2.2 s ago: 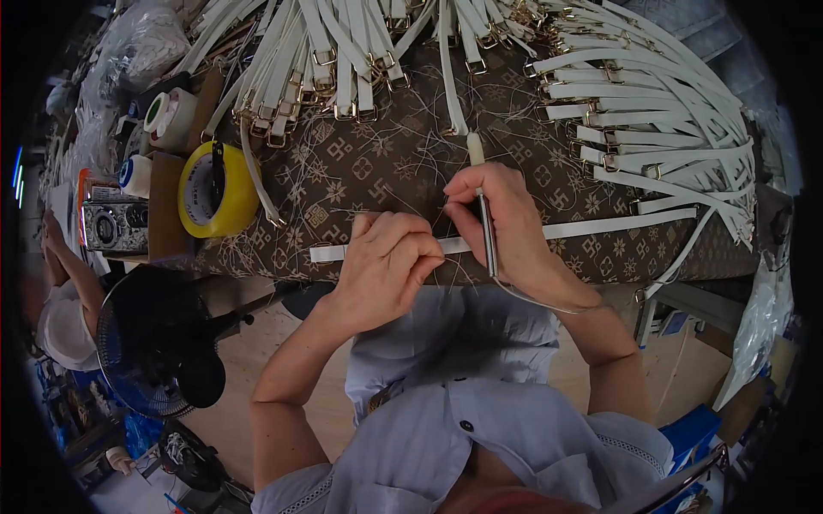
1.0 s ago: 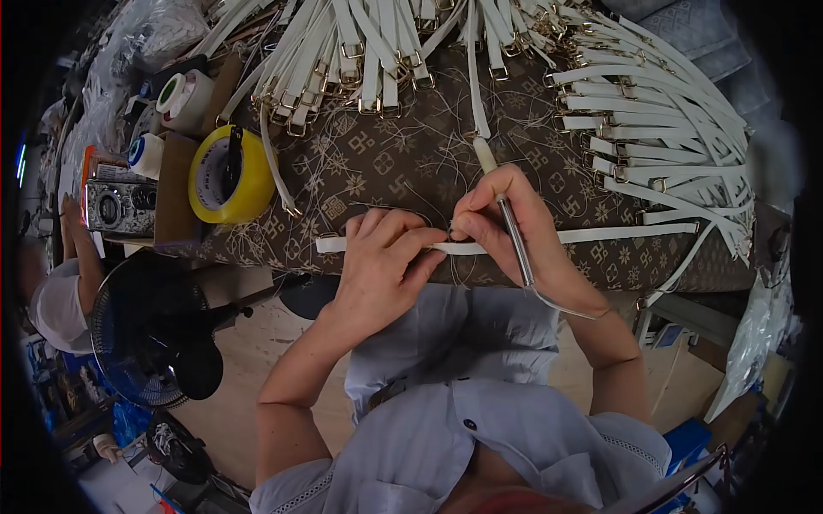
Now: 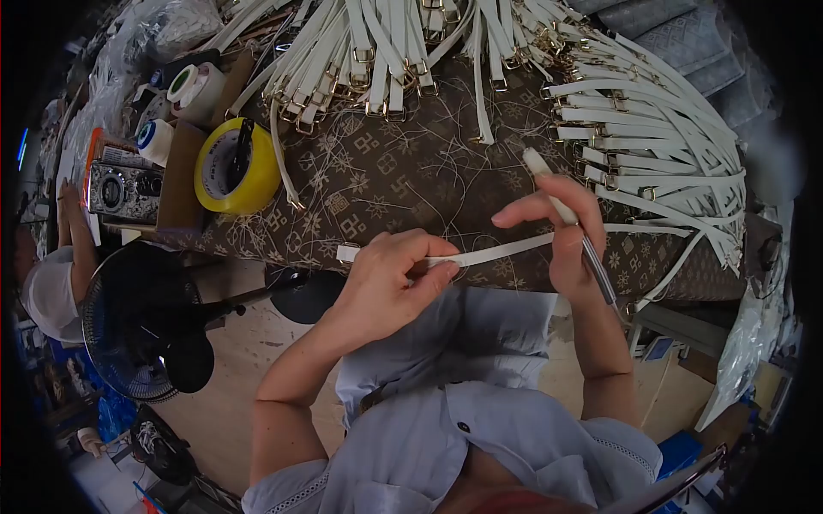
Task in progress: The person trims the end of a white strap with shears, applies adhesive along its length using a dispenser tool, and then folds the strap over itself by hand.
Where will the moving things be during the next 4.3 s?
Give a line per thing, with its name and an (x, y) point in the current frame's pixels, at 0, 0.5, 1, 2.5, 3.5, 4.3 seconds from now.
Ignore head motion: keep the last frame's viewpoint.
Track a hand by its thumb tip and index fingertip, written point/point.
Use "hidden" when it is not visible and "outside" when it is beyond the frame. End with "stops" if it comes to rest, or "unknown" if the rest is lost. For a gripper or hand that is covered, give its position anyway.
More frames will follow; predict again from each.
white strap with gold buckle: (514, 247) (511, 254) (514, 254) (538, 296) (516, 231) (512, 235)
corded metal pen tool with cream tip: (572, 225) (535, 233) (550, 240) (579, 302) (519, 238) (519, 237)
left hand: (452, 270)/(449, 260) (441, 264)/(449, 242) (447, 288)/(448, 268) (471, 274)/(465, 293) (442, 243)/(447, 221) (447, 248)/(452, 235)
right hand: (550, 232)/(532, 175) (499, 222)/(504, 191) (511, 226)/(519, 197) (516, 318)/(535, 303) (496, 235)/(488, 209) (487, 239)/(482, 210)

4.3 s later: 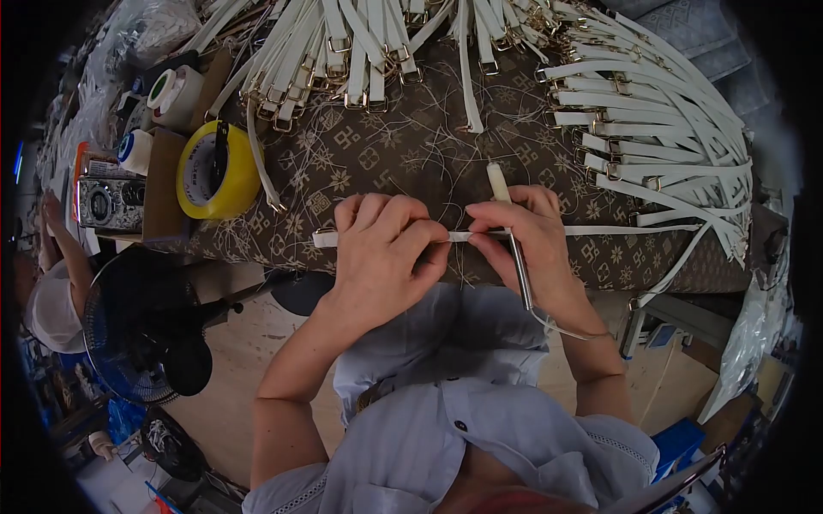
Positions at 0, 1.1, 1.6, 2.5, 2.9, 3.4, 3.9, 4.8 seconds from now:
white strap with gold buckle: (504, 233) (509, 240) (514, 233) (516, 232) (519, 232) stops
left hand: (435, 246)/(439, 235) (435, 260)/(439, 239) (451, 300)/(466, 253) (429, 234)/(425, 231) (416, 332)/(410, 325) (443, 237)/(444, 228) (434, 237)/(440, 230) (448, 236)/(442, 227)
right hand: (478, 236)/(470, 207) (484, 237)/(478, 208) (488, 234)/(480, 200) stops

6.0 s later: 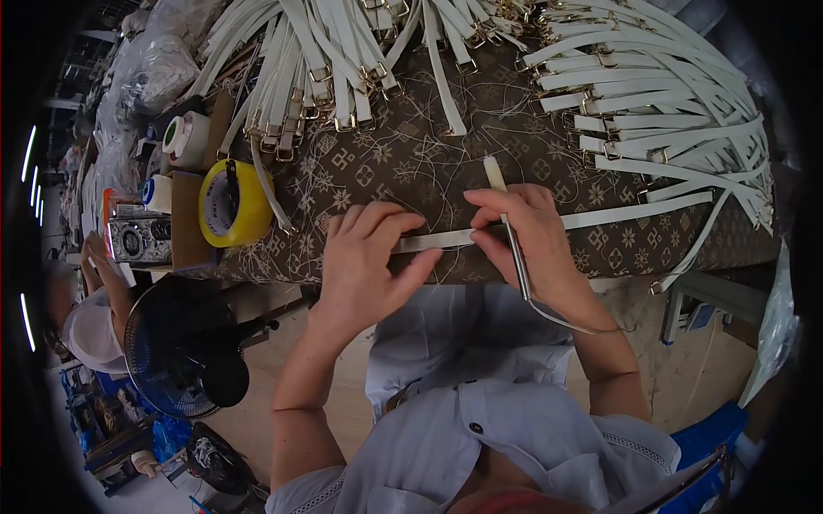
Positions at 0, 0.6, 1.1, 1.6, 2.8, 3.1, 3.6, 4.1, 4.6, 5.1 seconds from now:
white strap with gold buckle: (517, 229) (516, 228) (520, 226) (512, 227) (503, 243) (509, 226) (505, 227) (489, 226) stops
corded metal pen tool with cream tip: (508, 226) (511, 228) (536, 217) (540, 216) (537, 243) (548, 228) (522, 223) (385, 224) (385, 218) (386, 213)
black thread snips: (233, 188) (233, 188) (233, 188) (233, 188) (233, 188) (233, 188) (233, 188) (233, 188) (230, 182) (213, 160)
left hand: (420, 248)/(411, 219) (417, 249)/(421, 228) (454, 288)/(447, 246) (430, 274)/(423, 249) (420, 281)/(436, 265) (423, 226)/(437, 218) (431, 260)/(431, 243) (363, 219)/(396, 207) (347, 201)/(359, 184) (352, 192)/(385, 192)
right hand: (485, 234)/(472, 194) (487, 223)/(474, 194) (502, 207)/(497, 176) (503, 205)/(500, 173) (500, 231)/(498, 210) (514, 214)/(514, 186) (491, 231)/(483, 170) (431, 253)/(452, 170) (229, 239)/(213, 231) (202, 180)/(202, 159)

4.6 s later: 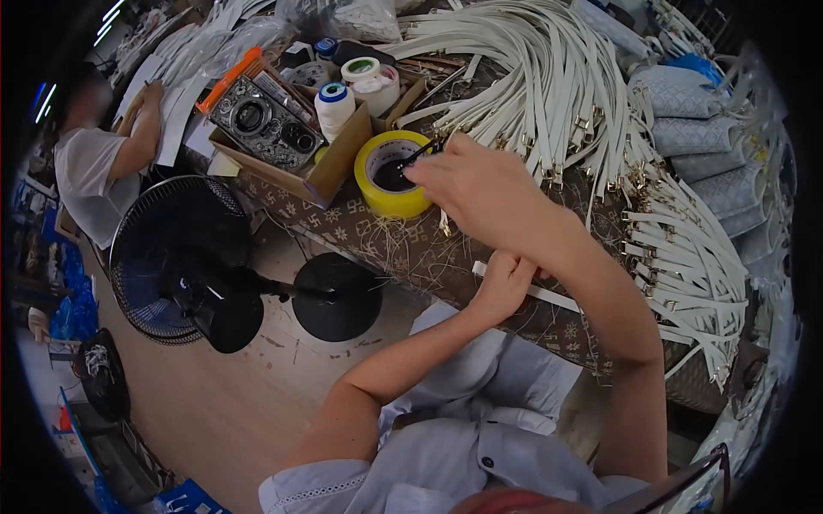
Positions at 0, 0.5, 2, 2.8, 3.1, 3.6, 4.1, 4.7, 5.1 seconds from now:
white strap with gold buckle: (566, 302) (566, 302) (583, 307) stops
black thread snips: (418, 157) (434, 132) (572, 333) (570, 332) stops
left hand: (522, 241)/(534, 236) (535, 238)/(545, 250) (544, 270)/(541, 278) (546, 270)/(542, 278) (547, 272)/(542, 279) (549, 278)/(545, 282) (553, 282)/(550, 281) stops
right hand: (439, 205)/(424, 187) (496, 155)/(496, 140) (574, 331)/(581, 315) (573, 327)/(579, 313) (571, 327)/(578, 311) (565, 327)/(577, 308) (560, 329)/(577, 305) (565, 326)/(573, 297) (564, 323)/(572, 295)

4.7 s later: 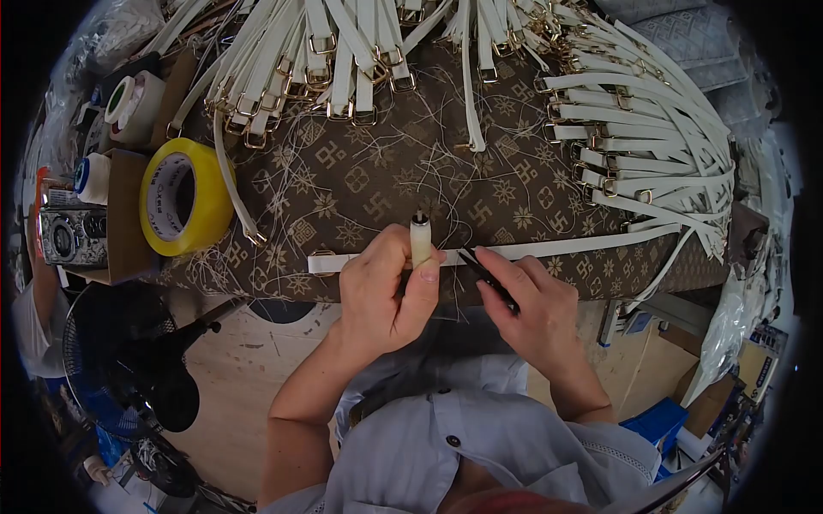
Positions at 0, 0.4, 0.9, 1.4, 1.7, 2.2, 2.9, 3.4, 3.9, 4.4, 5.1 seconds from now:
black thread snips: (490, 280) (492, 279) (493, 279) (498, 276) (494, 277) (498, 276) (560, 255) (498, 278) (493, 276) (554, 243) (497, 268)
right hand: (485, 287)/(480, 250) (483, 281)/(479, 245) (481, 281)/(480, 248) (484, 286)/(488, 241) (483, 286)/(484, 243) (485, 287)/(489, 242) (530, 268)/(544, 223) (489, 286)/(488, 245) (485, 283)/(483, 242) (535, 249)/(556, 207) (491, 275)/(483, 242)

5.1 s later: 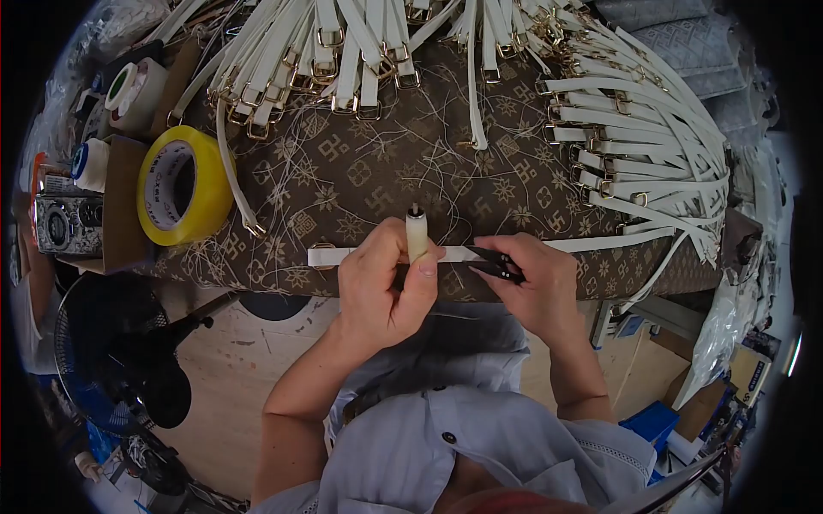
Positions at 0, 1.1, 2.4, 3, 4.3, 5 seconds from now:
white strap with gold buckle: (502, 251) (518, 262) (503, 256) (505, 259) (507, 255) (528, 263)
corded metal pen tool with cream tip: (418, 248) (419, 251) (419, 243) (421, 243) (395, 233) (389, 240)
black thread snips: (496, 265) (522, 152) stops
left hand: (433, 256)/(424, 252) (428, 255)/(426, 254) (431, 250)/(418, 258) (432, 249)/(417, 256) (406, 220)/(398, 232) (394, 221)/(398, 229)
right hand: (489, 272)/(482, 239) (512, 176)/(525, 146) (469, 258)/(478, 254) (455, 269)/(468, 259) (494, 250)/(495, 241) (476, 239)/(477, 229)

